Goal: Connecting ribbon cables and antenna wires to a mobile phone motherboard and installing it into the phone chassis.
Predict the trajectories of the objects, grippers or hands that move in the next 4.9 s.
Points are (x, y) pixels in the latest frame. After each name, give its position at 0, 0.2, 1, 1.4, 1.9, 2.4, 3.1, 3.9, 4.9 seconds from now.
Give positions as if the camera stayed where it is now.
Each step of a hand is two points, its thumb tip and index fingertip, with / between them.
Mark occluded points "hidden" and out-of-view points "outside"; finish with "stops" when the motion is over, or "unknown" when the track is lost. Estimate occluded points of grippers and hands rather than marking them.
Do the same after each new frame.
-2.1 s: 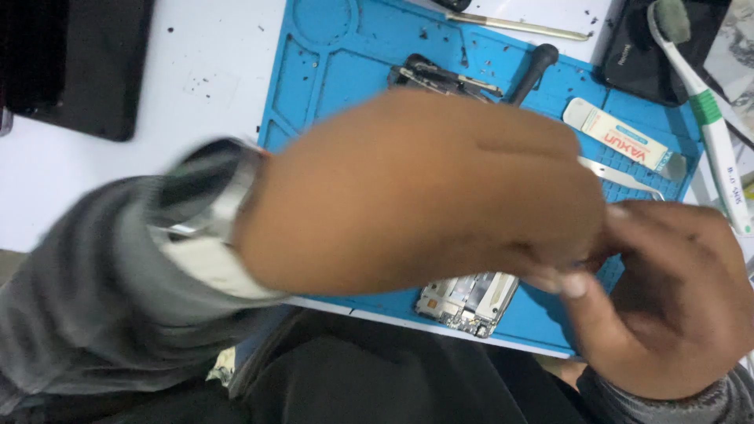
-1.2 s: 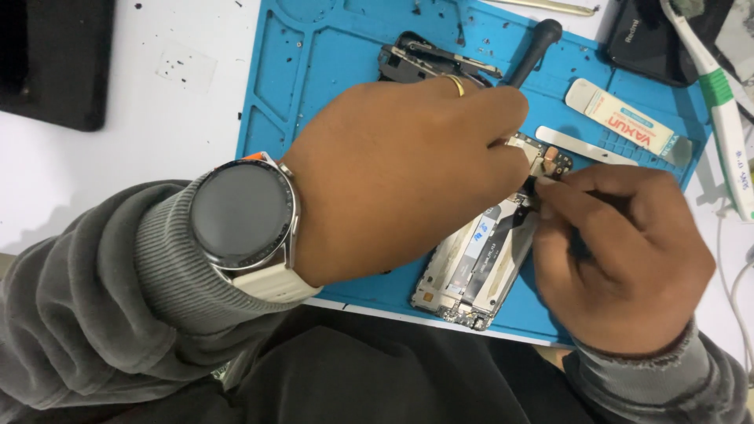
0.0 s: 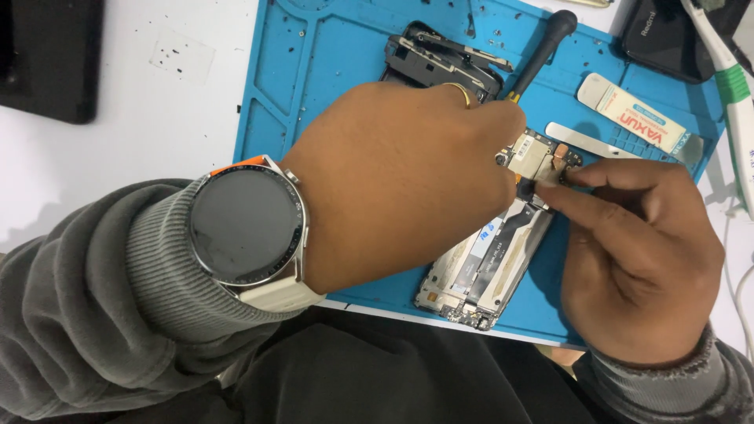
opened phone chassis with motherboard: (498, 231) (498, 231) (495, 233) (493, 233) (494, 237) (490, 235) (488, 232) (488, 234) (503, 246)
left hand: (424, 177)/(429, 216) (428, 174)/(438, 209) (433, 178)/(421, 213) (429, 179)/(415, 216) (425, 181)/(431, 213) (415, 175)/(418, 209) (406, 174)/(401, 209) (412, 183)/(411, 218) (452, 200)/(446, 208)
right hand: (588, 196)/(551, 184) (584, 199)/(551, 185) (537, 231)/(520, 201) (532, 232)/(521, 200) (532, 230)/(519, 201) (532, 227)/(516, 199) (527, 229)/(521, 201) (516, 227)/(517, 201) (518, 225)/(518, 197)

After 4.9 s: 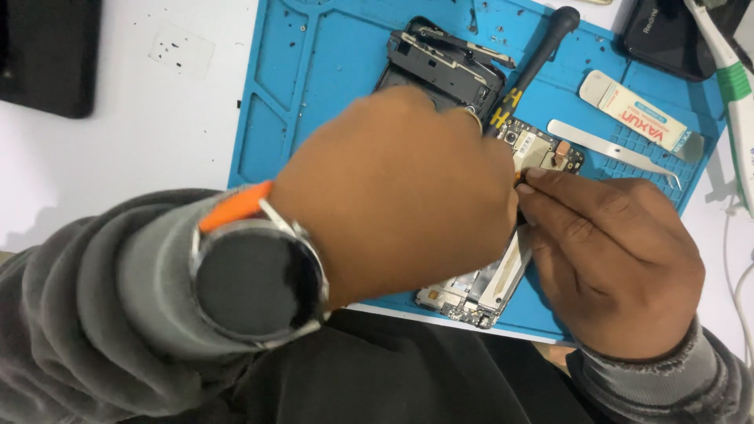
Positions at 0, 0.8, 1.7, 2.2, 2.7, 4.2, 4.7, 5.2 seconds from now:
opened phone chassis with motherboard: (509, 241) (503, 233) (502, 231) (513, 228) (515, 227) (509, 228) (501, 238) (493, 203)
small black sensor with orange ribbon cable: (523, 177) (522, 175) (519, 174) (522, 176) (521, 176) (520, 180) (517, 187) (505, 191)
left hand: (456, 196)/(450, 205) (417, 183)/(406, 215) (407, 177)/(396, 220) (420, 179)/(419, 219) (423, 185)/(425, 214) (427, 182)/(431, 214) (408, 198)/(415, 228) (444, 197)/(416, 232)
right hand: (523, 221)/(523, 193) (525, 220)/(524, 189) (528, 213)/(523, 185) (534, 208)/(527, 185) (540, 207)/(526, 185) (531, 214)/(525, 190) (534, 209)/(529, 186) (540, 223)/(503, 175)

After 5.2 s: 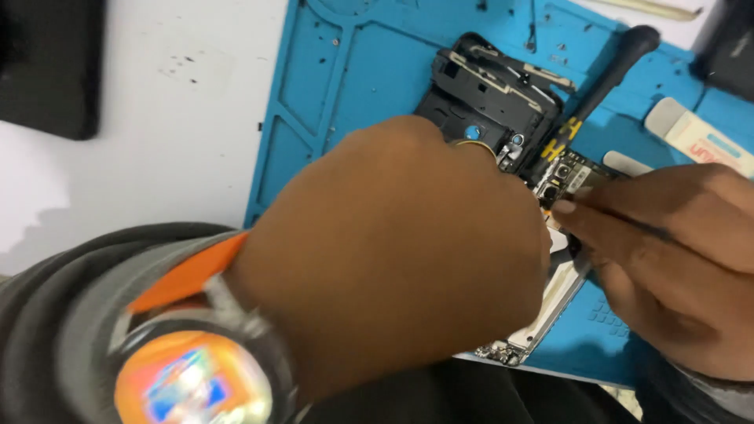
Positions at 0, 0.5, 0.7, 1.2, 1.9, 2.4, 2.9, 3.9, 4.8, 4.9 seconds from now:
opened phone chassis with motherboard: (558, 261) (553, 253) (574, 175) (572, 181) (570, 185) (521, 290) (564, 228) stops
white-labelled phone battery: hidden hidden hidden hidden hidden hidden (439, 250) (642, 287) (638, 319) (649, 314)
small black sensor with orange ribbon cable: (551, 219) hidden hidden hidden hidden hidden (594, 220) stops
left hand: (492, 239)/(458, 279) (490, 232)/(459, 255) (467, 241)/(459, 263) (482, 258)/(468, 262) (451, 252)/(447, 267) (423, 271)/(428, 274) (445, 301)/(460, 289) (639, 246)/(687, 185) (549, 365)/(437, 381) (563, 345)/(446, 373)
right hand: (601, 272)/(558, 210) (554, 268)/(541, 207) (536, 261)/(539, 207) (583, 286)/(555, 207) (545, 262)/(539, 199) (523, 259)/(532, 210) (594, 261)/(651, 161) (681, 256)/(733, 154) (713, 234)/outside (721, 235)/outside

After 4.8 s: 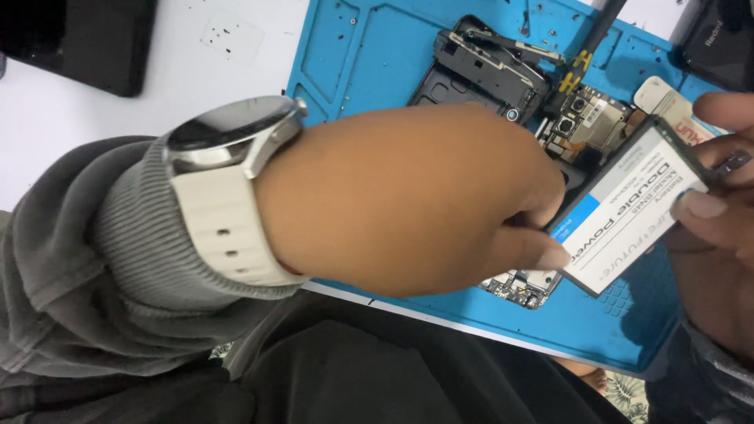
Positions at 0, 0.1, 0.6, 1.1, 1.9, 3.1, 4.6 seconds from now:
opened phone chassis with motherboard: (571, 177) (571, 177) (571, 177) (571, 177) (571, 177) (639, 122) (619, 138)
white-labelled phone battery: (624, 205) (633, 200) (631, 195) (562, 227) (555, 212) (550, 239) (550, 239)
left hand: (554, 257)/(464, 242) (566, 240)/(471, 236) (516, 90)/(447, 131) (506, 100)/(470, 113) (431, 188)/(465, 203) (582, 154)/(609, 134) (594, 158)/(603, 136)
right hand: (686, 193)/(712, 116) (692, 191)/(716, 110) (708, 185)/(733, 105) (610, 214)/(618, 169) (594, 212)/(649, 150) (643, 197)/(637, 159) (613, 246)/(597, 206)

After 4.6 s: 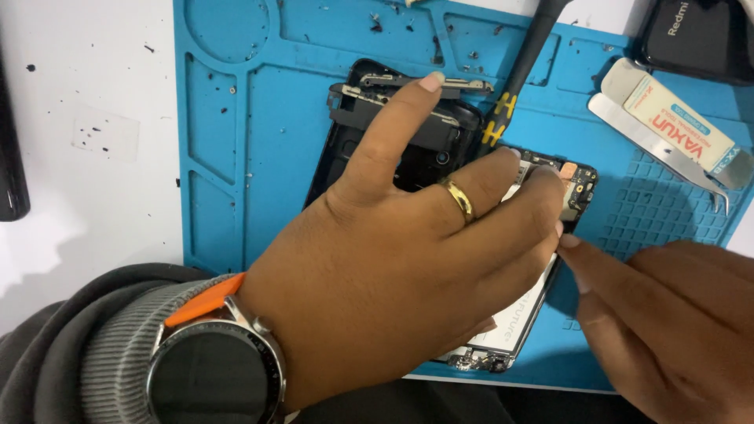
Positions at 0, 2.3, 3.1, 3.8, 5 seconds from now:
opened phone chassis with motherboard: (536, 277) (514, 283) (515, 284) (514, 293) (509, 315)
curved metal tweezers: (660, 147) hidden (669, 286) (656, 358) hidden
left hand: (530, 251)/(541, 216) (474, 359)/(571, 245) (487, 360)/(569, 234) (485, 353)/(563, 244) (506, 367)/(638, 259)
right hand: (583, 305)/(565, 250) (739, 244)/(705, 224) (610, 252)/(666, 266) (601, 312)/(623, 326) unknown

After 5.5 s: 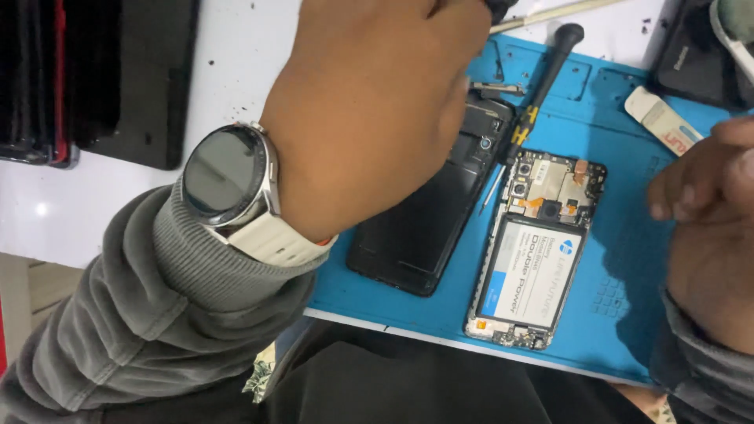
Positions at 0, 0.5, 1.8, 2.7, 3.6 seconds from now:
curved metal tweezers: hidden hidden (622, 184) (618, 185) (605, 195)
narrow black and silver cover strip: (497, 88) (501, 83) (561, 171) (558, 174) (553, 172)
left hand: (447, 58)/(447, 51) (474, 81)/(451, 82) (495, 161)/(505, 154) (497, 127)/(489, 157) (480, 138)/(478, 164)
right hand: (745, 178)/(718, 132) (746, 175)/(730, 132) (600, 185)/(592, 157) (592, 187)/(590, 157) (592, 195)/(577, 169)

